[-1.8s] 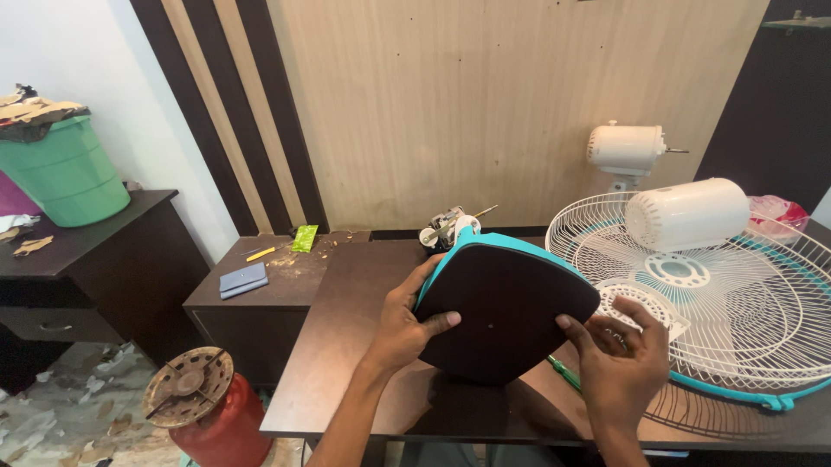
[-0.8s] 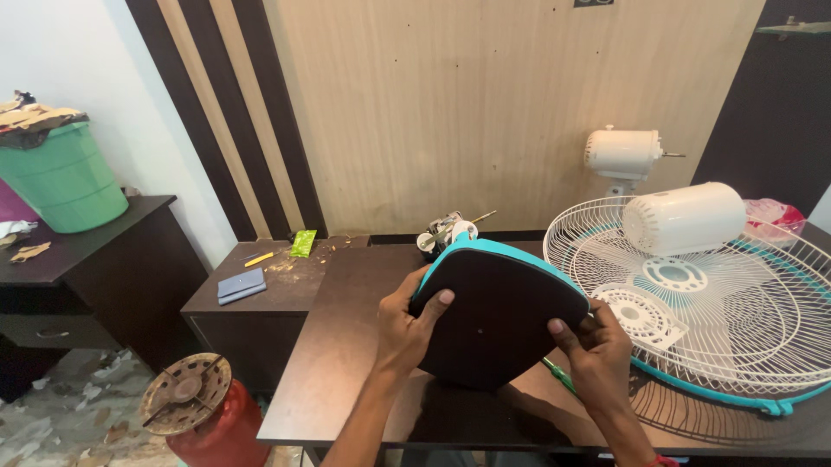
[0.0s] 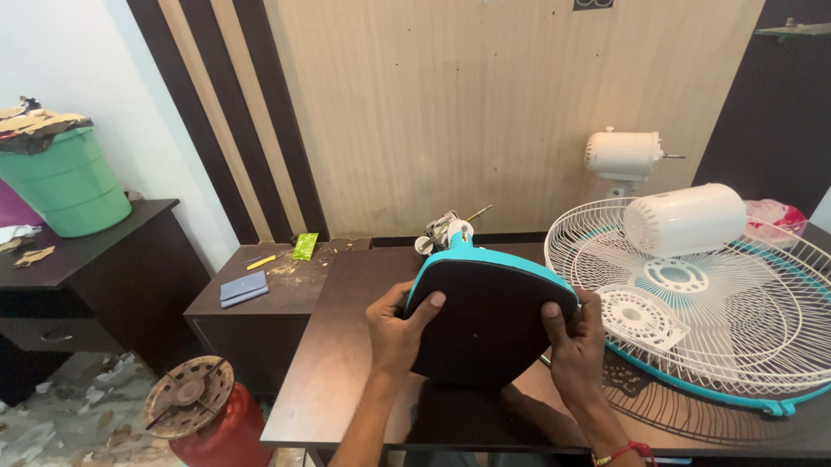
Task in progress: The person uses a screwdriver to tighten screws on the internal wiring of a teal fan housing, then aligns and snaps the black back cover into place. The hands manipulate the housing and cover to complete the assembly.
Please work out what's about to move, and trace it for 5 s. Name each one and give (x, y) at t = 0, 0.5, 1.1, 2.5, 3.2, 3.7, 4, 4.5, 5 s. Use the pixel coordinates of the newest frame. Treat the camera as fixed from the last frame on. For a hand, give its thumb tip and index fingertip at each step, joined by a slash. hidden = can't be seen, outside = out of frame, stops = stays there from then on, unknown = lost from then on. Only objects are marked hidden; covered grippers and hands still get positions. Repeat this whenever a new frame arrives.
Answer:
teal fan housing with black cover: (486, 318) (476, 324) (434, 277) (467, 260) (482, 264) (489, 272) (494, 271) (504, 283) (472, 276)
left hand: (442, 295)/(434, 281) (427, 300)/(423, 292) (362, 249)/(377, 294) (376, 296)/(370, 273) (380, 321)/(382, 289) (378, 269)/(407, 247) (421, 242)/(410, 278) (441, 243)/(429, 250) (393, 194)/(393, 251)
right hand: (550, 304)/(553, 297) (528, 316)/(530, 287) (484, 233)/(482, 218) (455, 338)/(511, 273) (477, 340)/(520, 278) (483, 347)/(524, 284) (486, 342)/(528, 284) (581, 295)/(558, 270) (586, 249)/(528, 229)

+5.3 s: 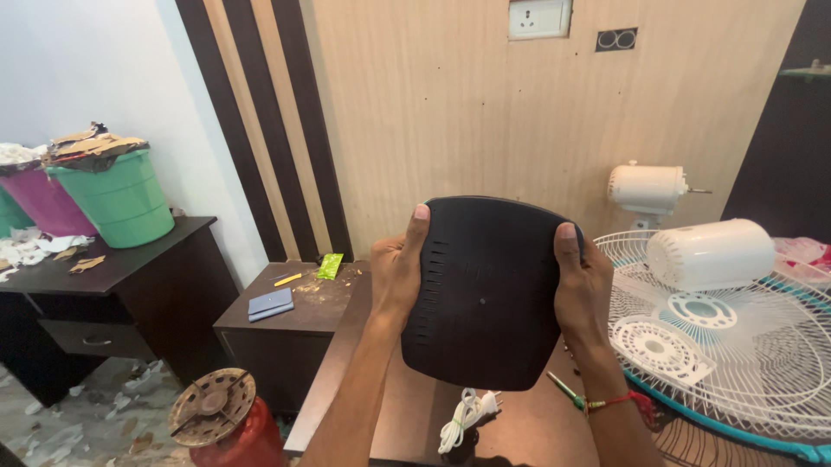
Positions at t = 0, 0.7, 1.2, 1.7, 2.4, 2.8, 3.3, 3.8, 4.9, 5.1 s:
teal fan housing with black cover: (488, 292) (482, 262) (440, 240) (437, 241) (439, 253) (467, 265) (448, 261) (427, 260) (430, 270) (430, 272)
left hand: (421, 210)/(407, 268) (430, 219)/(437, 247) (383, 207)/(403, 241) (425, 262)/(409, 252) (434, 278)/(418, 274) (451, 290)/(435, 282) (439, 286)/(424, 284) (423, 288)/(409, 284) (429, 298)/(413, 295) (430, 300)/(416, 300)
right hand: (565, 224)/(539, 236) (556, 240)/(533, 235) (506, 314)/(512, 260) (494, 304)/(508, 265) (595, 330)/(602, 316) (617, 385)/(622, 365) (615, 387)/(608, 357) (602, 396)/(598, 350) (590, 381)/(582, 334) (604, 391)/(593, 348)

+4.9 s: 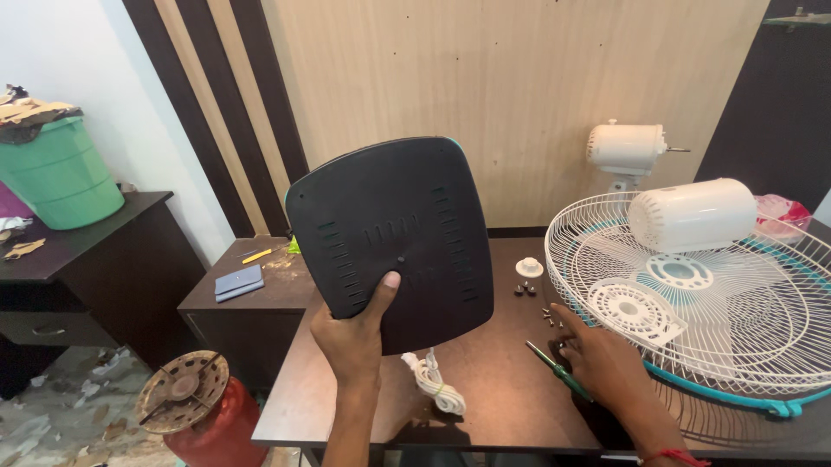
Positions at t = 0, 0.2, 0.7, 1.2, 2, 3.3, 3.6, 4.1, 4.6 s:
teal fan housing with black cover: (393, 246) (395, 248) (391, 245) (391, 247) (393, 253) (408, 265) (403, 272) (420, 284) (424, 290)
small black rubber foot with screw: (556, 345) (562, 338) (581, 317) (603, 293) (471, 191) (447, 183) (444, 192) (479, 193) (474, 210)
left hand: (393, 276)/(377, 274) (395, 278)/(381, 279) (392, 277)/(377, 274) (392, 278)/(378, 277) (391, 283)/(381, 286) (410, 292)/(377, 277) (381, 265)/(363, 265) (397, 280)/(380, 281) (403, 285)/(386, 287)
right hand: (564, 351)/(556, 304) (578, 360)/(567, 317) (592, 348)/(582, 327) (619, 302)/(617, 290) (477, 196)/(479, 176) (467, 179)/(469, 134) (466, 192)/(467, 149) (486, 201)/(503, 152) (500, 217)/(513, 155)

